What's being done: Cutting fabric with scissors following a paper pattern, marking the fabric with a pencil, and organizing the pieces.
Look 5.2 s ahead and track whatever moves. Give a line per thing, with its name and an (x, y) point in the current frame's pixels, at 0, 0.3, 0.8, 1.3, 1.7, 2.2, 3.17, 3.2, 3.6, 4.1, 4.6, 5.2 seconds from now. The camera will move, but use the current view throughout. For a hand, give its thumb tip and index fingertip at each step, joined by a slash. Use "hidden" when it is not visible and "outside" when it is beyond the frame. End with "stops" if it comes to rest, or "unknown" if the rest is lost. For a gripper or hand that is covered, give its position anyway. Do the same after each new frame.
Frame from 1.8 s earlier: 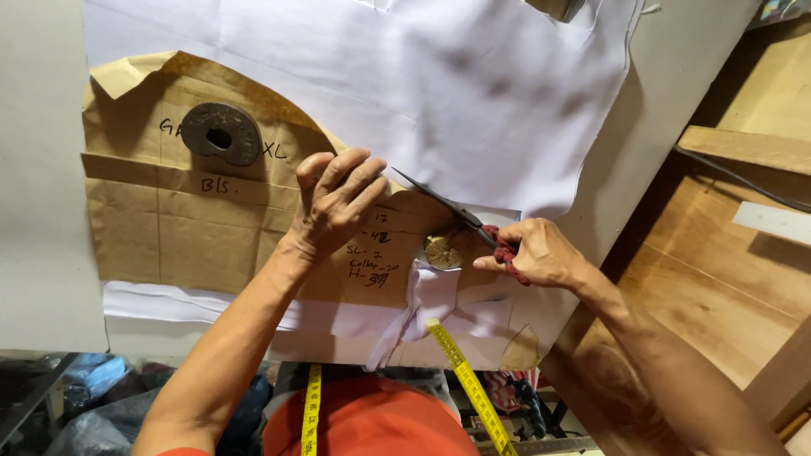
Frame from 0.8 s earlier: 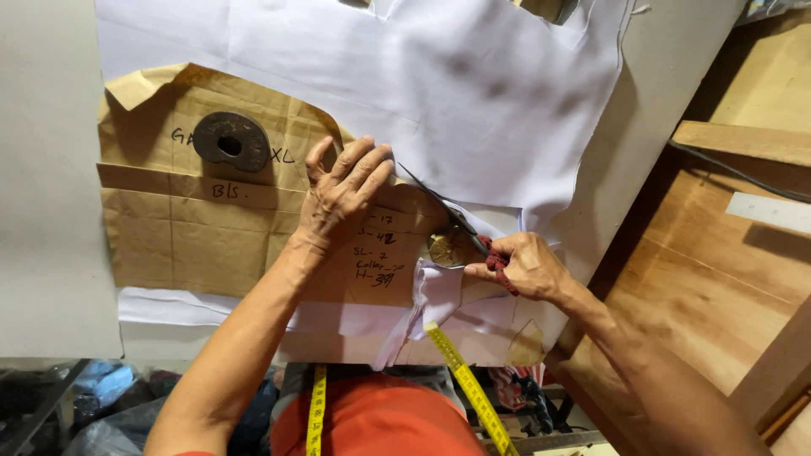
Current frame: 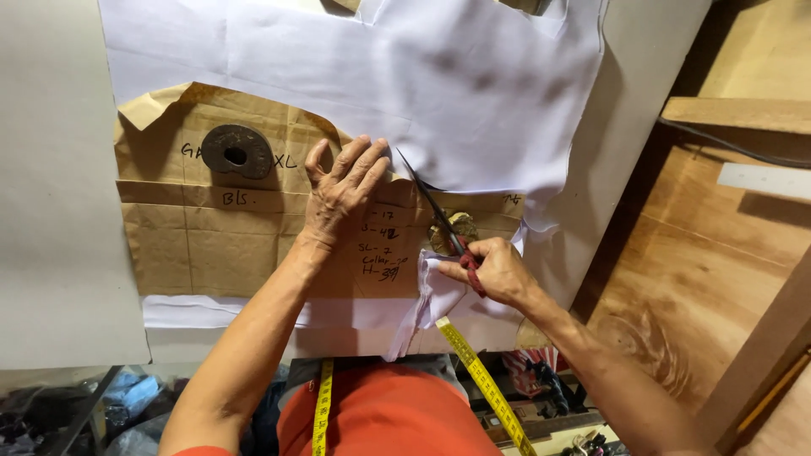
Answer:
red-handled scissors: (450, 232) (443, 233) (451, 224) (431, 234) (428, 231) (417, 227) (407, 220) (407, 220) (405, 217) (406, 220) (407, 219) (467, 172)
right hand: (448, 275)/(472, 277) (438, 270)/(467, 280) (447, 268)/(483, 272) (409, 272)/(436, 285) (410, 268)/(440, 285) (395, 263)/(420, 281) (378, 252)/(400, 277) (379, 253)/(401, 278) (378, 250)/(401, 274) (380, 248)/(401, 275) (383, 248)/(402, 274) (475, 210)/(499, 212)

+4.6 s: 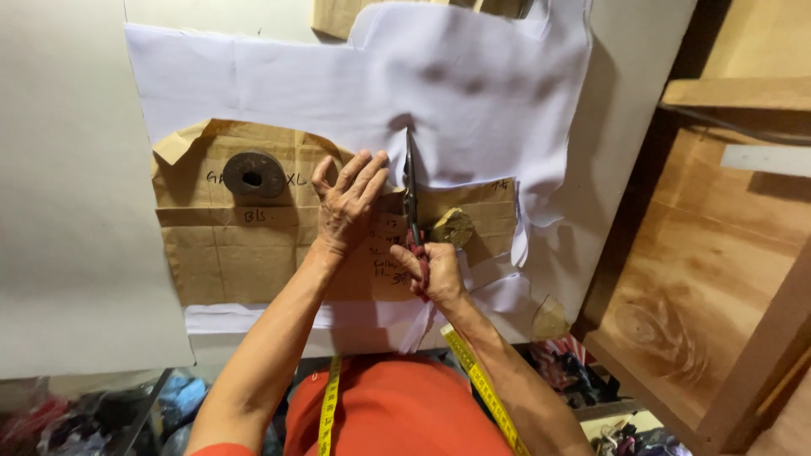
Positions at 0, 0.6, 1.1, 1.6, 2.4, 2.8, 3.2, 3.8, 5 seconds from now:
red-handled scissors: (413, 222) (466, 173) (477, 142) (480, 138) (457, 133) (444, 133) (418, 135) (396, 134) (355, 129)
left hand: (380, 178)/(388, 172) (384, 176)/(388, 165) (380, 173)/(384, 163) (377, 172)/(381, 162) (366, 170)/(373, 158) (366, 172)/(374, 160) (367, 174)/(373, 164) (376, 178)/(373, 167) (367, 178)/(366, 172)
right hand: (392, 250)/(412, 273) (475, 209)/(499, 209) (507, 177)/(533, 159) (509, 172)/(532, 154) (489, 169)/(514, 146) (472, 169)/(500, 149) (443, 172)/(470, 151) (418, 172)/(446, 152) (377, 168)/(405, 150)

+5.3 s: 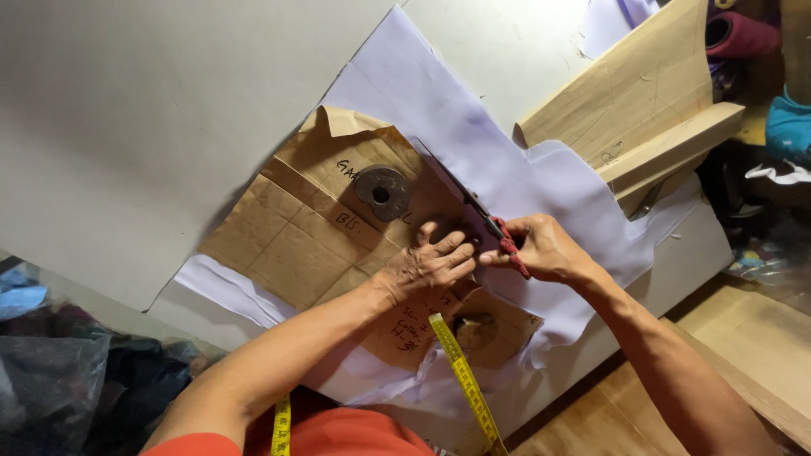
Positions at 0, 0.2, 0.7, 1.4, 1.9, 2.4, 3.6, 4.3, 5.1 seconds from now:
red-handled scissors: (482, 212) (474, 203) (461, 187) (442, 173) (429, 153) (424, 143) outside outside (412, 436)
large white fabric offcut: (522, 184) (522, 184) (522, 184) (522, 184) (522, 184) (522, 184) (550, 239) (751, 421) (142, 112)
left hand: (467, 262)/(471, 259) (471, 262)/(472, 262) (468, 262)/(465, 262) (478, 275)/(477, 256) (467, 249)/(479, 242) (473, 265)/(476, 251) (519, 273)/(545, 249) (696, 323)/(697, 316) outside
right hand: (486, 260)/(513, 261) (478, 253)/(502, 252) (471, 239)/(493, 238) (428, 225)/(455, 227) (432, 209)/(460, 209) (436, 204)/(458, 202) outside outside (370, 451)/(375, 447)

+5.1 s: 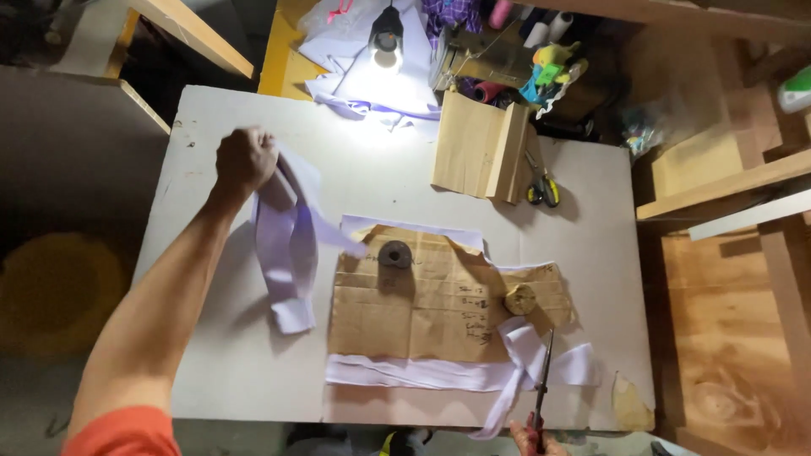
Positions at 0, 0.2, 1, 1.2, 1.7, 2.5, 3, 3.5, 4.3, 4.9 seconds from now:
red-handled scissors: (541, 393) (523, 403) (436, 454) (426, 453) (336, 423) (243, 382) (234, 346) (229, 302) (230, 309) (246, 300)
large white fabric offcut: (289, 228) (276, 133) (273, 95) (272, 86) stops
left hand: (269, 140)/(264, 155) (277, 69)/(275, 80) (257, 343)/(263, 329) (257, 359)/(266, 344) (271, 299)/(281, 289) (322, 239)/(342, 235) (343, 235)/(345, 212) (348, 232)/(346, 232) (357, 227)/(355, 228) (340, 256)/(359, 271)

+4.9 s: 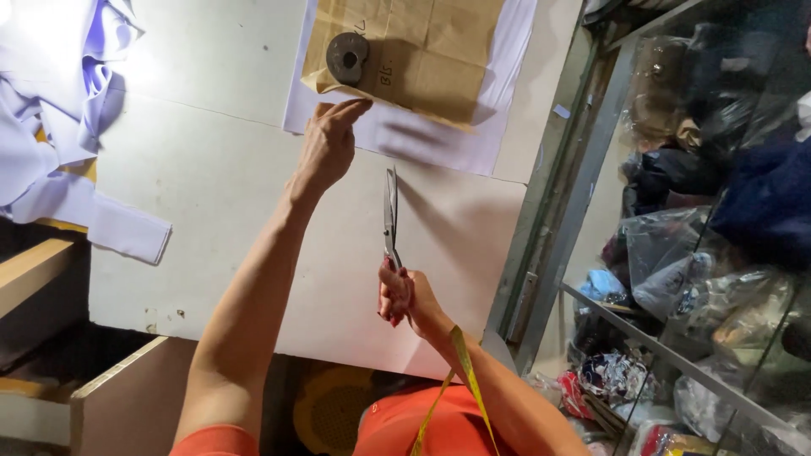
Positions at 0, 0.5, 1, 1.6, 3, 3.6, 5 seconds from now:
red-handled scissors: (392, 247) (378, 223) (385, 226) (383, 225) (365, 225) (389, 234) (396, 262)
left hand: (347, 130)/(371, 105) (360, 161)/(373, 131) (368, 139)/(366, 143) (367, 142)/(366, 145) (366, 144)/(361, 150) (365, 143)/(364, 144) (367, 144)/(369, 143)
right hand: (376, 267)/(384, 296) (364, 242)/(367, 273) (369, 247)/(377, 279) (365, 244)/(373, 273) (347, 248)/(360, 278) (374, 256)/(382, 285) (382, 286)/(397, 312)

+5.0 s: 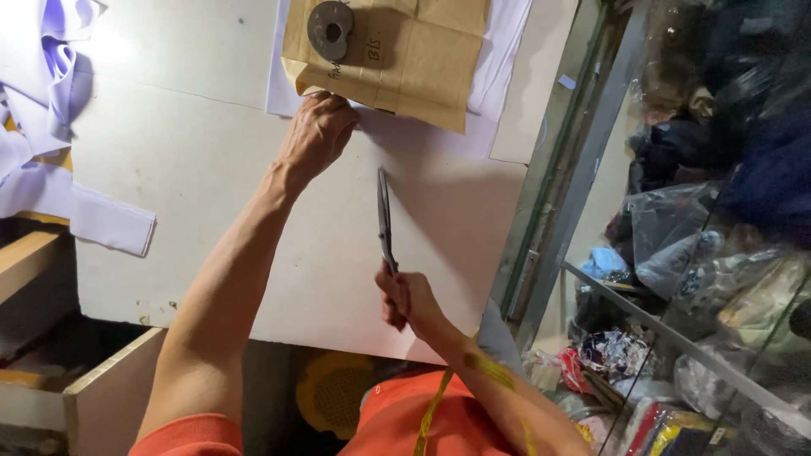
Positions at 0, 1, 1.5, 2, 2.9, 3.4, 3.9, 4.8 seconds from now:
red-handled scissors: (387, 250) (639, 152) outside outside outside outside outside outside
left hand: (354, 123)/(355, 123) (412, 237)/(365, 218) (409, 233)/(362, 217) (410, 201)/(368, 199) outside outside (372, 60)/(334, 80) (515, 63)/(479, 20)
right hand: (372, 274)/(388, 301) (617, 185)/(649, 209) (658, 34)/(698, 49) outside outside outside outside outside

